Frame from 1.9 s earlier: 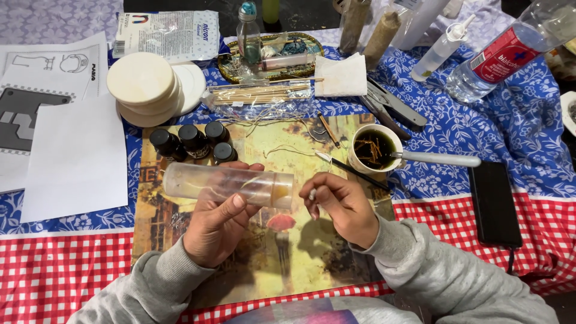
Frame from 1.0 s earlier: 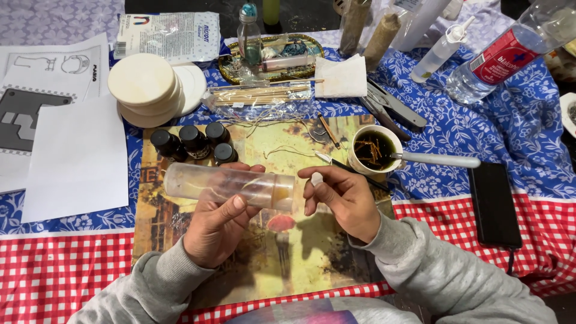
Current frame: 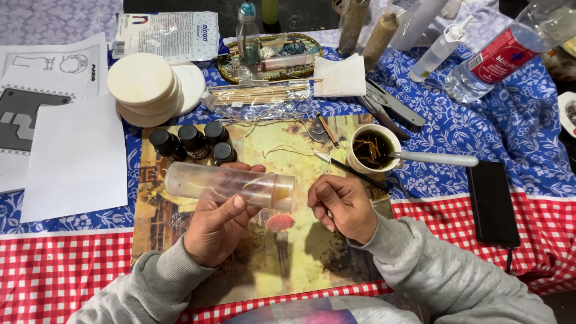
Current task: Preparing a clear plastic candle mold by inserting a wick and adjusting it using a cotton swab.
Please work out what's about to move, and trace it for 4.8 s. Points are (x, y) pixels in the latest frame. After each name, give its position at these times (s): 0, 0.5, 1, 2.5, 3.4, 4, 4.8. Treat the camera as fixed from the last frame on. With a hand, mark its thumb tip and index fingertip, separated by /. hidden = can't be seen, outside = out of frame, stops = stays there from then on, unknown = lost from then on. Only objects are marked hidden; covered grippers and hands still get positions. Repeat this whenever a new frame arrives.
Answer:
clear plastic candle mold with wick: (230, 186) (230, 186) (230, 187) (242, 194) stops
small white piece of putty: (314, 187) (312, 189) (308, 188) (317, 206) (307, 203) (309, 202) hidden
left hand: (239, 198)/(244, 166) (239, 196)/(245, 167) (239, 197)/(244, 165) (250, 205)/(258, 175) (250, 202)/(259, 173) (253, 204)/(264, 176) (256, 203)/(264, 176)
right hand: (320, 189)/(313, 206) (315, 189)/(304, 202) (319, 184)/(293, 192) (318, 204)/(317, 203) (314, 207)/(311, 196) (312, 207)/(318, 197) (306, 210)/(307, 194)

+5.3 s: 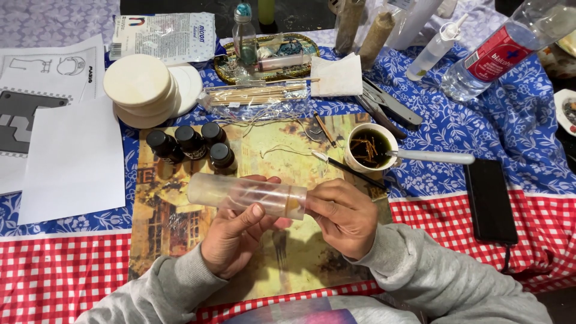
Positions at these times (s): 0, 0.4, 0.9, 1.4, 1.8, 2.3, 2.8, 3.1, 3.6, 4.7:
clear plastic candle mold with wick: (247, 195) (249, 196) (254, 197) (246, 199) (247, 205) (251, 209) (249, 209) (250, 206) (249, 202) (255, 199)
left hand: (258, 205)/(263, 178) (248, 203)/(266, 179) (255, 201)/(269, 190) (247, 215)/(258, 179) (259, 226)/(259, 181) (262, 232)/(261, 187) (260, 230)/(260, 188) (260, 227)/(263, 184) (260, 221)/(261, 182) (253, 206)/(270, 191)
right hand: (308, 210)/(303, 199) (313, 218)/(303, 209) (315, 216)/(297, 205) (306, 216)/(313, 196) (308, 212)/(313, 193) (311, 219)/(318, 197) (306, 219)/(314, 199) (305, 216)/(310, 199) (309, 215)/(308, 200) (310, 220)/(304, 208)

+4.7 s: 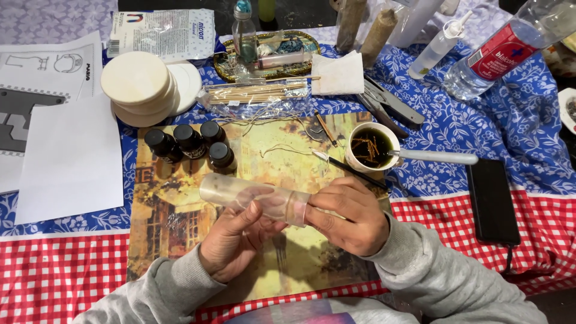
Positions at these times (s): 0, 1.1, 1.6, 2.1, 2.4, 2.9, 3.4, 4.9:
clear plastic candle mold with wick: (254, 198) (253, 205) (256, 205) (257, 210) (254, 206) (252, 214) stops
left hand: (252, 205)/(269, 190) (251, 223)/(260, 179) (258, 228)/(258, 182) (260, 232)/(261, 186) (257, 229)/(257, 183) (261, 241)/(253, 195) (258, 238)/(263, 193) (256, 243)/(251, 189)
right hand: (310, 220)/(304, 208) (320, 214)/(337, 206) (317, 221)/(331, 214) (325, 233)/(333, 231) (327, 224)/(328, 221) (318, 220)/(330, 212) (324, 217)/(330, 215) (316, 223)/(332, 215)

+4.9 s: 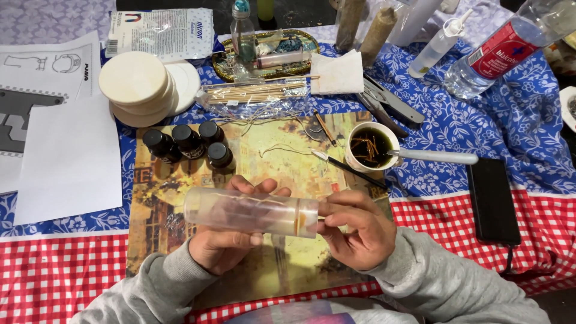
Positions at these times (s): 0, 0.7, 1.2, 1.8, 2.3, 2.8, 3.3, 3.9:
small white piece of putty: (310, 217) (310, 219) (310, 221) (311, 223) (310, 224) (302, 228) (305, 228) (307, 225)
left hand: (255, 242)/(250, 189) (254, 234)/(260, 190) (257, 230)/(265, 189) (256, 229)/(265, 189) (255, 231)/(263, 188) (247, 237)/(250, 184) (252, 240)/(251, 187) (254, 238)/(254, 187)
right hand: (315, 222)/(331, 214) (320, 228)/(334, 217) (323, 221)/(334, 223) (324, 232)/(336, 232) (327, 236)/(339, 235) (339, 249)/(347, 239) (335, 242)/(340, 228) (318, 244)/(331, 222)

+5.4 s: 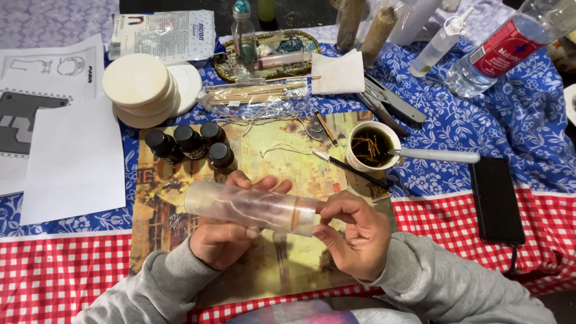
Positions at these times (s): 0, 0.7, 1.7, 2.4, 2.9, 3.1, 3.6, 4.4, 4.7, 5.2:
left hand: (252, 236)/(248, 182) (249, 221)/(248, 176) (242, 220)/(250, 172) (251, 222)/(249, 174) (245, 229)/(249, 188) (251, 230)/(252, 185) (254, 232)/(253, 188) (255, 246)/(246, 197) (254, 240)/(245, 193) (248, 225)/(247, 185)
right hand: (315, 231)/(327, 213) (316, 235)/(329, 215) (316, 226)/(325, 214) (336, 228)/(333, 210) (320, 238)/(328, 213) (327, 239)/(332, 218) (325, 245)/(328, 225) (350, 239)/(344, 227) (334, 240)/(332, 224) (322, 236)/(327, 228)

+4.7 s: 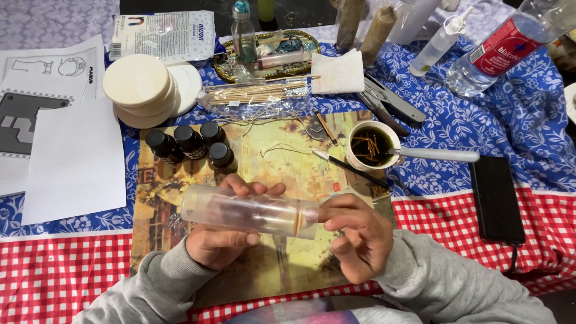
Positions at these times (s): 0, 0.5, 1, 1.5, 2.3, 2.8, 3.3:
left hand: (254, 240)/(245, 193) (247, 225)/(246, 185) (245, 226)/(249, 177) (244, 221)/(251, 179) (253, 225)/(257, 183) (247, 225)/(251, 181) (259, 233)/(251, 186)
right hand: (333, 239)/(331, 223) (321, 235)/(326, 228) (334, 237)/(328, 219) (321, 229)/(326, 215) (332, 232)/(328, 211) (330, 227)/(329, 214) (333, 223)/(328, 208)

